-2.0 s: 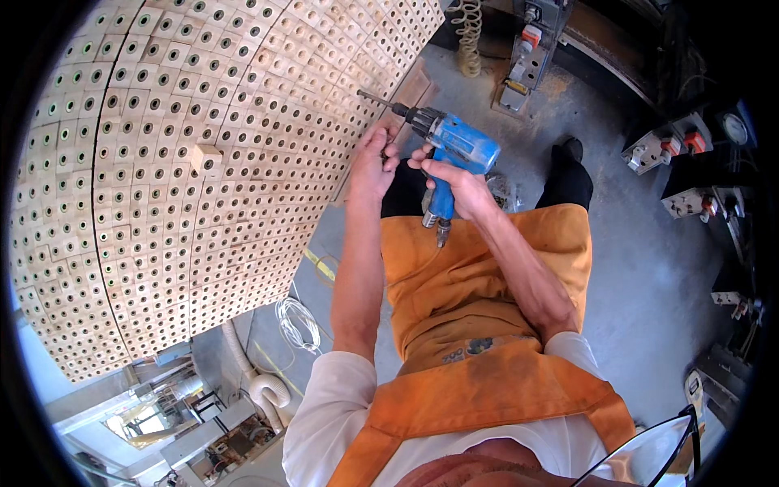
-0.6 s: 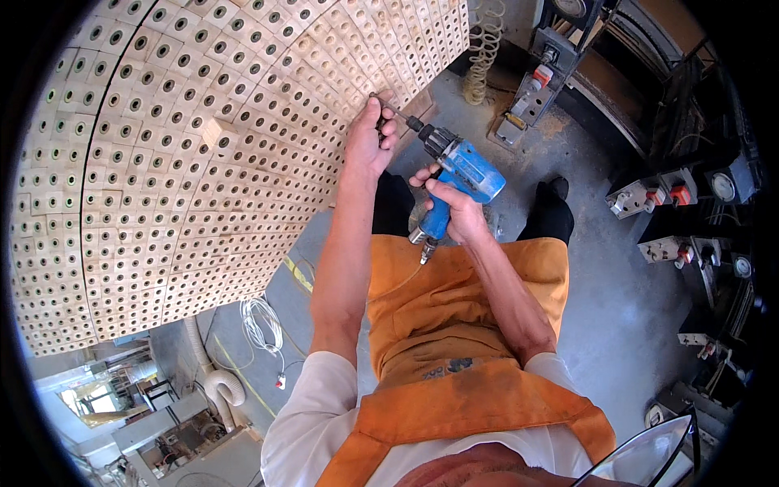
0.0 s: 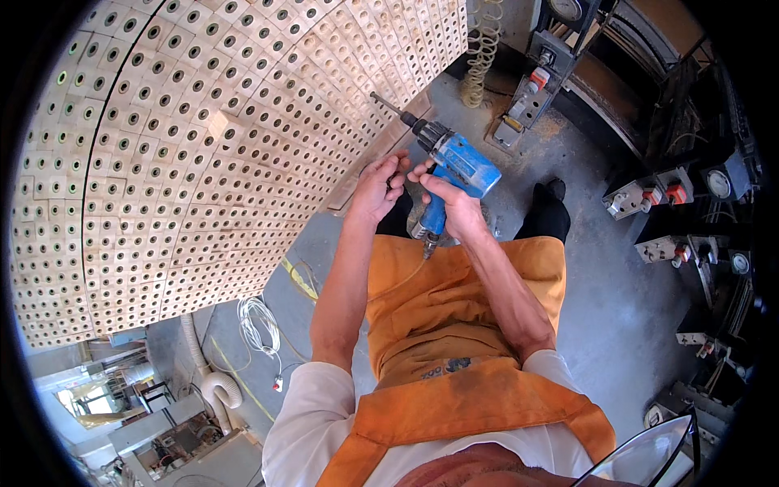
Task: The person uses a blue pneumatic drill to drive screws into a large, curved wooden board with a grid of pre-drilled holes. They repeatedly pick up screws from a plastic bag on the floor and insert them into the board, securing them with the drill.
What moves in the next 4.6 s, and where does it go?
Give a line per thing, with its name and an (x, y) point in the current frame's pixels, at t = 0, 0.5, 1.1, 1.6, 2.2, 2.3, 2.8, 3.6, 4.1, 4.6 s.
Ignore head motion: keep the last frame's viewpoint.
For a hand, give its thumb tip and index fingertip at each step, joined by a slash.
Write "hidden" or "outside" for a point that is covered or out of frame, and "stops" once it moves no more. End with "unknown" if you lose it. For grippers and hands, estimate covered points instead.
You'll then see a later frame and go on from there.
blue pneumatic drill: (456, 164) (481, 184) (480, 179) (465, 153) (485, 173) (489, 180) (485, 185) (455, 166) (452, 163) (466, 183)
handful of small metal screws: (392, 179) (372, 132) (382, 126) (380, 135) (377, 146) (377, 148) (371, 135) (384, 150) (384, 177) (349, 148)
left hand: (393, 156)/(405, 154) (365, 107)/(379, 111) (377, 100)/(391, 101) (374, 135)/(390, 134) (377, 143)/(389, 145) (372, 124)/(387, 125) (365, 109)/(381, 114) (378, 123)/(392, 122) (382, 153)/(393, 150) (344, 124)/(358, 124)
right hand: (427, 175)/(428, 164) (451, 200)/(450, 184) (448, 193)/(449, 176) (433, 170)/(434, 156) (450, 188)/(450, 170) (456, 196)/(456, 178) (454, 206)/(451, 186) (422, 185)/(424, 169) (419, 180)/(421, 166) (434, 202)/(432, 185)

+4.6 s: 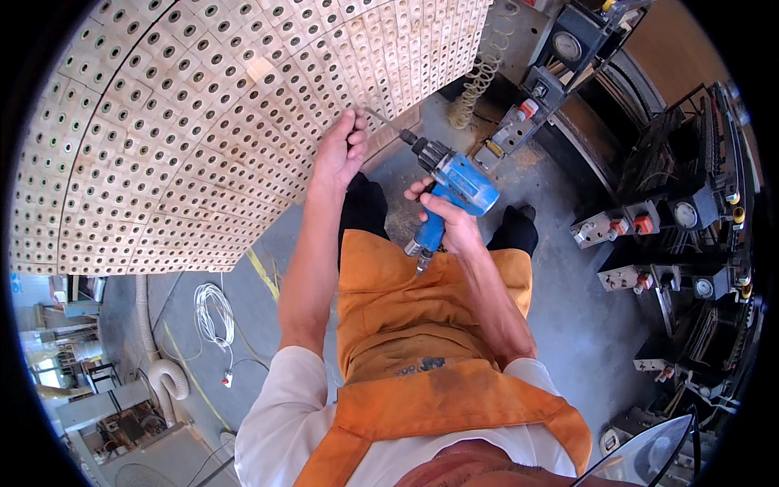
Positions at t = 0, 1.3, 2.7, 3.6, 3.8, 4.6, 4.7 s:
blue pneumatic drill: (456, 183) (447, 182) (448, 197) (433, 180) (434, 181) stops
handful of small metal screws: (351, 136) (362, 170) (366, 139) (376, 192) (371, 187) (367, 140) (369, 142)
left hand: (351, 113)/(364, 115) (363, 147)/(378, 148) (369, 115)/(381, 118) (377, 170)/(387, 172) (372, 163)/(382, 164) (365, 119)/(378, 118) (370, 123)/(382, 123)
right hand: (425, 196)/(425, 181) (416, 192)/(418, 178) (416, 206)/(419, 193) (401, 190)/(402, 178) (403, 192)/(404, 179) (410, 196)/(412, 186) (409, 193)/(411, 184)

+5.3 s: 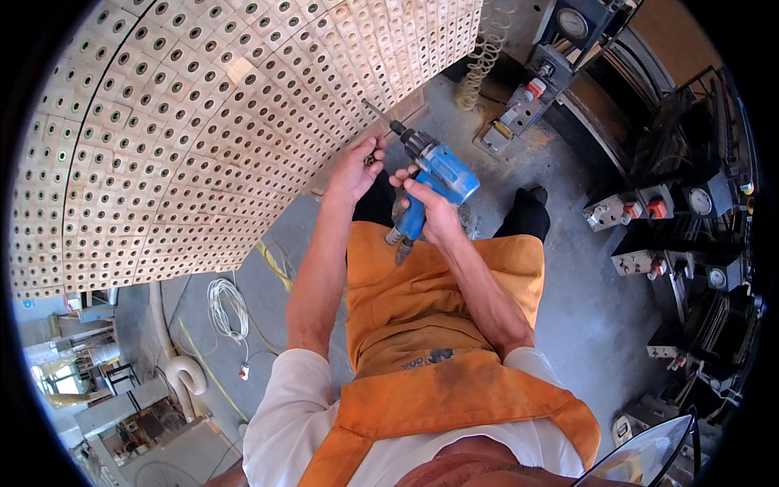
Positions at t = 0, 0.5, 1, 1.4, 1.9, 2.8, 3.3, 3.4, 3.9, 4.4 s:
blue pneumatic drill: (438, 172) (462, 182) (448, 166) (444, 163) (468, 168) (493, 202) (478, 198) (477, 198) (473, 202) (478, 218)
handful of small metal screws: (369, 159) (372, 125) (372, 129) (380, 147) hidden hidden hidden hidden hidden hidden
left hand: (371, 136)/(380, 134) (373, 100)/(381, 107) (371, 103)/(382, 100) (386, 135)/(393, 126) (414, 188)/(424, 178) (388, 221)/(397, 218) (390, 230)/(398, 231) (391, 229)/(399, 230) (391, 230)/(399, 232) (375, 242)/(385, 240)
right hand: (410, 183)/(411, 172) (432, 194)/(432, 181) (419, 177)/(421, 166) (415, 173)/(416, 163) (428, 171)/(422, 158) (477, 191)/(470, 192) (464, 189)/(457, 192) (463, 189)/(456, 192) (455, 194)/(449, 198) (459, 207)/(454, 207)

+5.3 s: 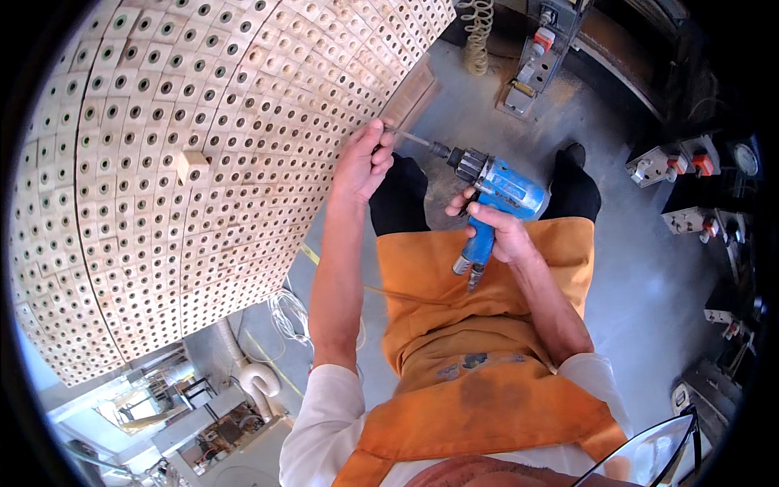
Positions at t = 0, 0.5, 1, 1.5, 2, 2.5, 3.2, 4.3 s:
blue pneumatic drill: (500, 191) (481, 183) (454, 166) (446, 166) (447, 167) (492, 169) (467, 134) (504, 161)
left hand: (375, 122)/(389, 124) (367, 108)/(381, 109) (352, 109)/(362, 99) (377, 156)/(391, 157) (358, 130)/(369, 125) (361, 89)/(376, 92) (377, 107)/(382, 93) (371, 77)/(389, 78)
right hand: (473, 207)/(467, 194) (448, 199)/(443, 182) (419, 186)/(417, 170) (413, 184)/(409, 173) (416, 187)/(413, 173) (456, 186)/(451, 173) (432, 156)/(430, 140) (472, 178)/(470, 159)

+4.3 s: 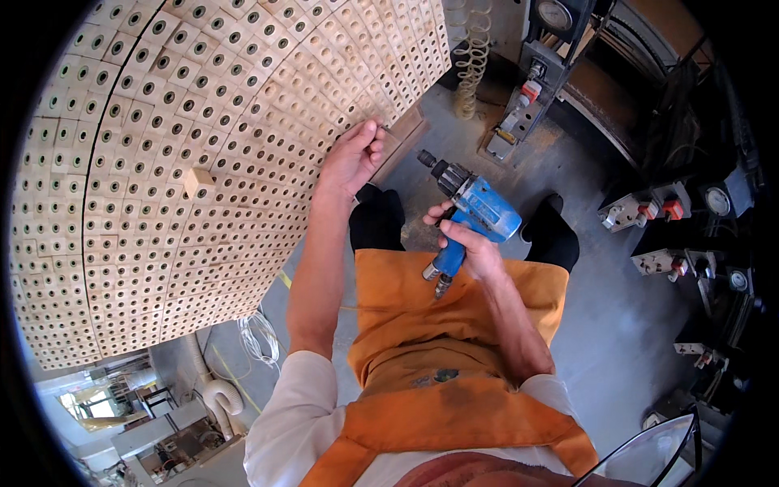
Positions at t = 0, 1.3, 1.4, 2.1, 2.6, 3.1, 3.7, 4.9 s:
blue pneumatic drill: (477, 208) (461, 173) (460, 173) (470, 182) (491, 190) (465, 157) stops
left hand: (366, 119)/(381, 121) (377, 123)/(388, 115) (378, 127)/(389, 120) (363, 129)/(375, 123) (379, 111)/(392, 118) (381, 114)/(392, 111) (377, 125)/(388, 127) (398, 179)/(406, 176)
right hand: (446, 222)/(446, 204) (427, 189)/(428, 171) (427, 188)/(428, 170) (435, 198)/(434, 180) (459, 208)/(456, 190) (432, 176)/(432, 161) stops

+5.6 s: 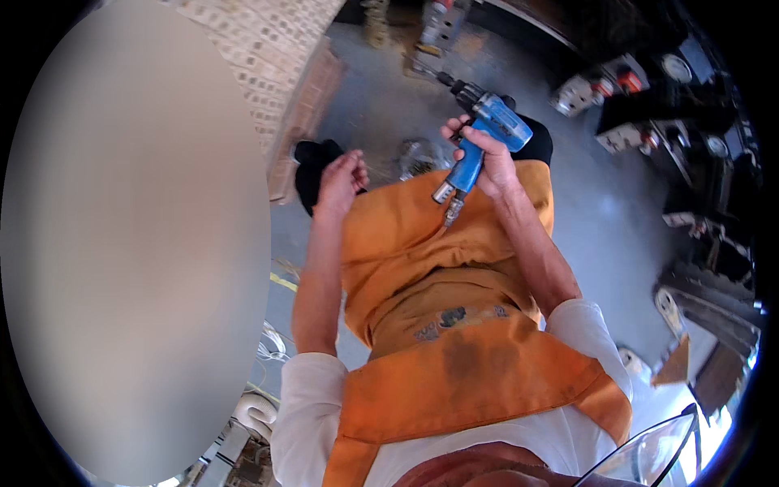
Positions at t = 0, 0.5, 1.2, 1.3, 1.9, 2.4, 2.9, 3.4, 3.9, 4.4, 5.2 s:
blue pneumatic drill: (492, 123) (546, 167) (532, 155) (534, 156) (538, 159) (544, 167) (538, 154) (529, 154) stops
clear plastic bag of screws: (421, 159) (421, 159) (421, 159) (421, 159) (421, 159) (421, 159) (421, 159) (424, 162) (430, 169) (432, 182) (435, 162)
left hand: (353, 155)/(360, 154) (410, 149)/(405, 158) (436, 109)/(436, 104) (446, 90)/(445, 86) (485, 76)/(485, 69) (489, 77)/(486, 78) (423, 186)/(425, 189) (429, 174)/(405, 163) (444, 188)/(431, 178) (446, 197)/(440, 188) (452, 185)/(447, 178)
right hand: (468, 128)/(463, 119) (535, 165)/(531, 161) (519, 151)/(515, 158) (520, 153)/(516, 159) (522, 154)/(520, 158) (527, 161)/(524, 165) (523, 156)/(517, 156) (514, 157)/(510, 160) stops

